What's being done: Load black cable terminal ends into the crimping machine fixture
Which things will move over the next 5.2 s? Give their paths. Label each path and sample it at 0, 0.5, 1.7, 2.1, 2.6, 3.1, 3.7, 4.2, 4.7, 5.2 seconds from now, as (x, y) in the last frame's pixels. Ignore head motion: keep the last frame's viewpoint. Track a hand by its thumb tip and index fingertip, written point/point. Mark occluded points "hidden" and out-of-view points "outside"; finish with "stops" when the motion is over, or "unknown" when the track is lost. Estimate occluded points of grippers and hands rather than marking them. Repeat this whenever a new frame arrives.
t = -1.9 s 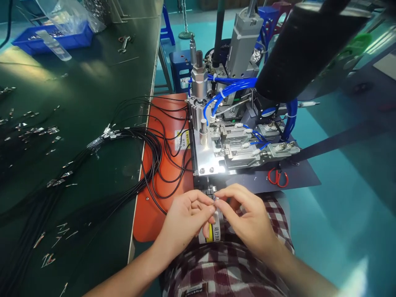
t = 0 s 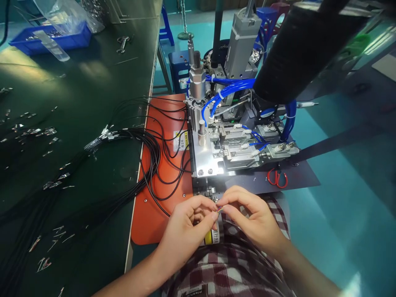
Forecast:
black cable with stripped wire ends: (153, 198) (153, 198) (151, 195) (151, 195) (141, 199) (141, 201) (151, 192) (149, 196) (150, 198) (142, 200)
left hand: (221, 213)/(219, 215) (221, 215)/(220, 216) (215, 204)/(213, 205) (213, 201)/(211, 211) (206, 208)/(216, 207) (206, 202)/(208, 202) (216, 203)/(211, 205) (219, 210)/(214, 212) (221, 214)/(218, 214) (208, 212)/(209, 223)
right hand: (225, 204)/(218, 207) (225, 207)/(225, 213) (213, 204)/(216, 213) (220, 203)/(221, 213) (224, 203)/(227, 217) (214, 202)/(216, 215) (212, 202)/(213, 211) (224, 205)/(220, 211) (224, 206)/(220, 212) (220, 209)/(221, 220)

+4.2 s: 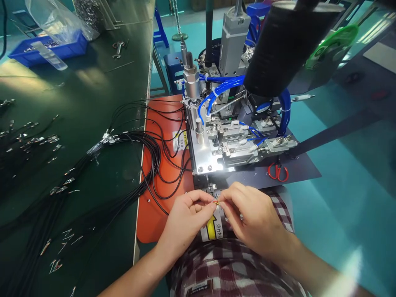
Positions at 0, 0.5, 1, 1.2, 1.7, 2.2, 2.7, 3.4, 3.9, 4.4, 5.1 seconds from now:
black cable with stripped wire ends: (152, 195) (152, 197) (145, 199) (143, 197) (154, 194) (155, 193) (155, 192) (156, 191) (154, 194) (156, 191) (153, 195)
left hand: (220, 205)/(215, 207) (222, 208)/(219, 209) (210, 208)/(211, 218) (207, 206)/(210, 216) (215, 199)/(213, 200) (216, 196)/(212, 201) (214, 194)/(209, 200) (216, 201)/(211, 203) (215, 198)/(212, 201) (211, 196)/(211, 201) (215, 199)/(213, 206)
right hand: (224, 200)/(221, 206) (224, 200)/(221, 206) (220, 203)/(223, 214) (217, 201)/(219, 215) (218, 200)/(218, 208) (218, 199)/(219, 207) (219, 203)/(217, 204) (217, 195)/(219, 203) (217, 200)/(217, 205) (211, 205)/(213, 216) (216, 207)/(215, 212)

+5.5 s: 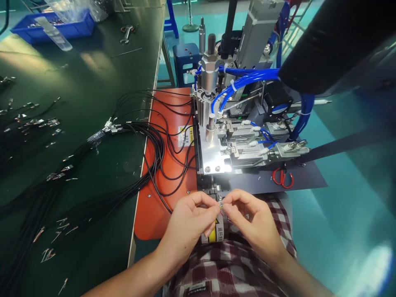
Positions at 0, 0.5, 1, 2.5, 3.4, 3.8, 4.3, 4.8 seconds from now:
black cable with stripped wire ends: (157, 191) (157, 192) (159, 187) (159, 187) (158, 188) (160, 187) (156, 183) (162, 176)
left hand: (223, 205)/(218, 212) (224, 207)/(219, 213) (222, 201)/(218, 207) (226, 204)/(220, 208) (223, 201)/(218, 209) (223, 201)/(218, 205) (216, 198)/(219, 192) (208, 194)/(217, 188)
right hand: (224, 204)/(223, 210) (223, 206)/(225, 213) (223, 200)/(225, 211) (224, 203)/(225, 212) (224, 203)/(220, 203) (224, 200)/(226, 209) (226, 192)/(228, 200) (222, 183)/(225, 190)

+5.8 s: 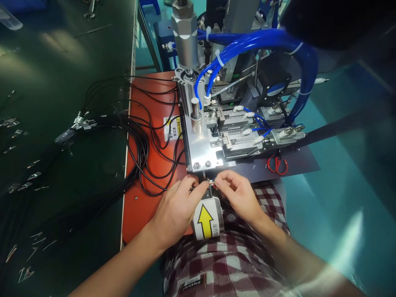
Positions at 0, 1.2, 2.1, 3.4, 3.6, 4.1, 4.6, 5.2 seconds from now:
right hand: (215, 179)/(218, 186) (215, 179)/(218, 185) (216, 181)/(218, 188) (213, 179)/(217, 186) (223, 178)/(225, 184) (214, 180)/(214, 185) (215, 179)/(215, 185) (213, 187)/(215, 192)

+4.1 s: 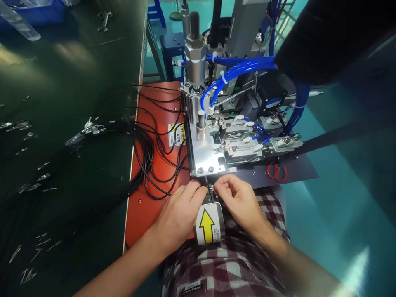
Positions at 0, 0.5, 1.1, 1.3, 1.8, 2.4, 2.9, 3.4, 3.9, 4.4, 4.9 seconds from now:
black cable with stripped wire ends: (152, 184) (152, 183) (150, 182) (149, 182) (151, 178) (152, 178) (152, 178) (152, 179) (149, 180) (151, 163) hidden
left hand: (201, 197)/(207, 194) (200, 197)/(207, 192) (196, 198)/(207, 192) (197, 199)/(207, 191) (194, 200)/(205, 191) (202, 201)/(212, 189) (200, 196)/(212, 189) (200, 197)/(213, 189) (175, 217)/(183, 195) (175, 196)/(181, 176) (91, 214)/(101, 214)
right hand: (216, 185)/(216, 189) (217, 183)/(217, 190) (215, 192)/(217, 197) (215, 191)/(215, 197) (217, 188)/(219, 193) (215, 181)/(218, 191) (218, 181)/(218, 194) (216, 182)/(220, 193) (218, 184)/(218, 194) (248, 202)/(242, 205) unknown

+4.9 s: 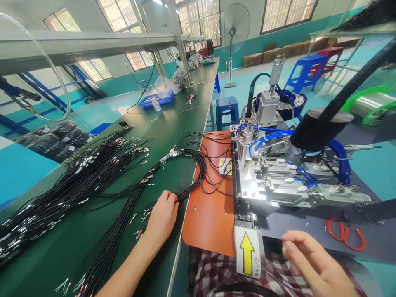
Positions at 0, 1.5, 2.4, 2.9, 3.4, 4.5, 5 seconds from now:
black cable with stripped wire ends: (193, 186) (204, 197) (208, 195) stops
left hand: (174, 202)/(177, 205) (251, 237)/(257, 230) (263, 220)/(261, 222) (262, 218)/(259, 225) (264, 225)/(259, 229) (257, 217)/(255, 227) (262, 221)/(258, 230)

